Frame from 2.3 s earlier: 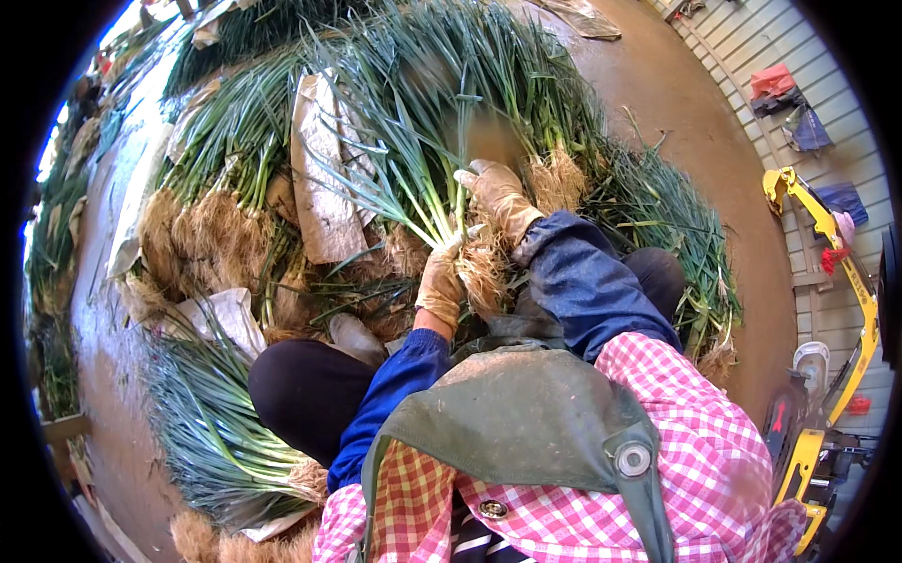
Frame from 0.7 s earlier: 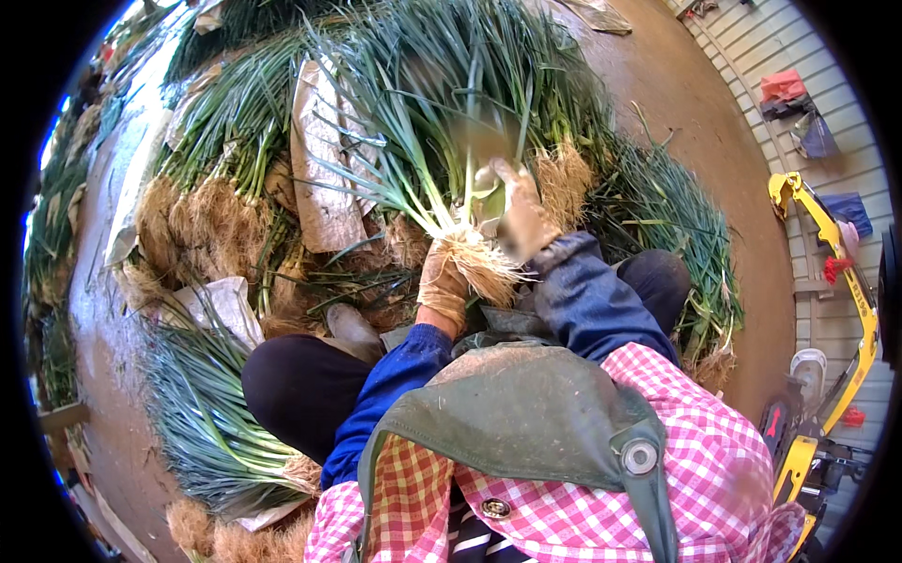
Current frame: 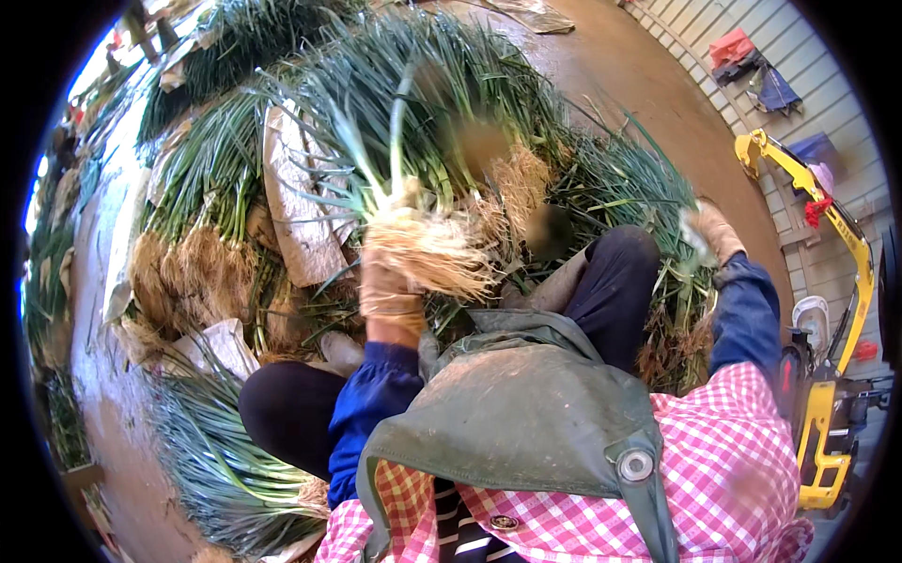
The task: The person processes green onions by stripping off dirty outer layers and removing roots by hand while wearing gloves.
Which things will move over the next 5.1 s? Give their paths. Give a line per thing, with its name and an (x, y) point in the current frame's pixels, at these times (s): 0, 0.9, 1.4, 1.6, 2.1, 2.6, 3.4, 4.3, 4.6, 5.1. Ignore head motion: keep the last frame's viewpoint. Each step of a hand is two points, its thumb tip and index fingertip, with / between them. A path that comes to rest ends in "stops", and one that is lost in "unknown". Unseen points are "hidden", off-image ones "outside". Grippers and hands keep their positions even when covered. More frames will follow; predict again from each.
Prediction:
bunch of green onions: (388, 190) (378, 208) (398, 230) (396, 236) (381, 223) (388, 221) (396, 221) (383, 224) (396, 229) (388, 229)
left hand: (381, 216)/(393, 202) (386, 235)/(403, 225) (416, 258)/(436, 252) (403, 256)/(418, 248) (423, 261)/(419, 260) (435, 257)/(442, 261) (423, 252)/(440, 244) (427, 244)/(432, 242) (443, 248)/(448, 242) (431, 249)/(440, 243)
right hand: (678, 210)/(679, 203) (463, 213)/(461, 208) (424, 194)/(414, 208) (434, 215)/(433, 223) (405, 203)/(422, 198) (431, 199)/(440, 194) (437, 253)/(424, 259) (472, 140)/(474, 145) (439, 206)/(435, 207) (455, 223)/(446, 223)

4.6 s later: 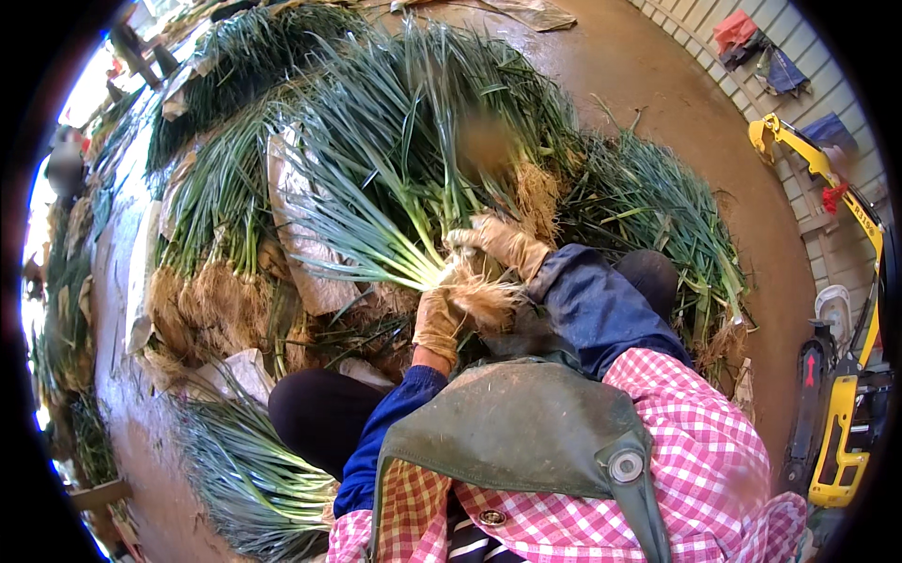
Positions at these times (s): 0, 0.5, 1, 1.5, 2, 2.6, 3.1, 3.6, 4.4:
bunch of green onions: (406, 260) (399, 259) (398, 263) (401, 263) (402, 261) (391, 266) (383, 265) (392, 265) (391, 263)
left hand: (454, 277)/(460, 270) (444, 276)/(452, 269) (441, 279)/(446, 274) (447, 277)/(453, 270) (440, 277)/(440, 271) (456, 276)/(455, 274) (433, 277)/(433, 272) (427, 280)/(427, 276) (447, 288)/(438, 276)
right hand: (448, 235)/(444, 234) (461, 258)/(454, 256) (470, 208)/(471, 219) (444, 232)/(443, 236) (437, 265)/(442, 255) (437, 201)/(440, 193) (401, 271)/(401, 259) (646, 189)/(632, 201) (443, 281)/(439, 276)

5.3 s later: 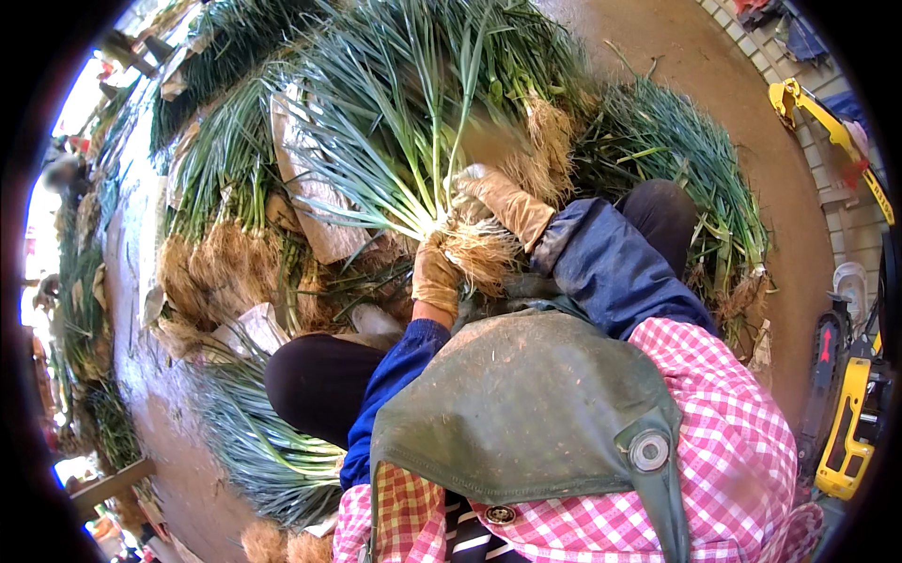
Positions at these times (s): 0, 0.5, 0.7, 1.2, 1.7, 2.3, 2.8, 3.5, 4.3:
bunch of green onions: (416, 204) (418, 208) (424, 200) (420, 199) (412, 206) (361, 192) (392, 204) (391, 208) (404, 205)
left hand: (440, 227)/(456, 215) (449, 236)/(456, 221) (451, 223)/(465, 213) (458, 217)/(467, 209) (450, 217)/(458, 210) (402, 204)/(410, 188) (432, 215)/(435, 206) (434, 217)/(437, 210) (455, 223)/(464, 215)
right hand: (453, 180)/(445, 185) (458, 204)/(465, 198) (473, 230)/(477, 226) (553, 166)/(545, 177) (481, 168)/(483, 146) (537, 28)/(530, 30) (498, 62)/(491, 63) (479, 137)/(491, 123) (432, 185)/(441, 178)

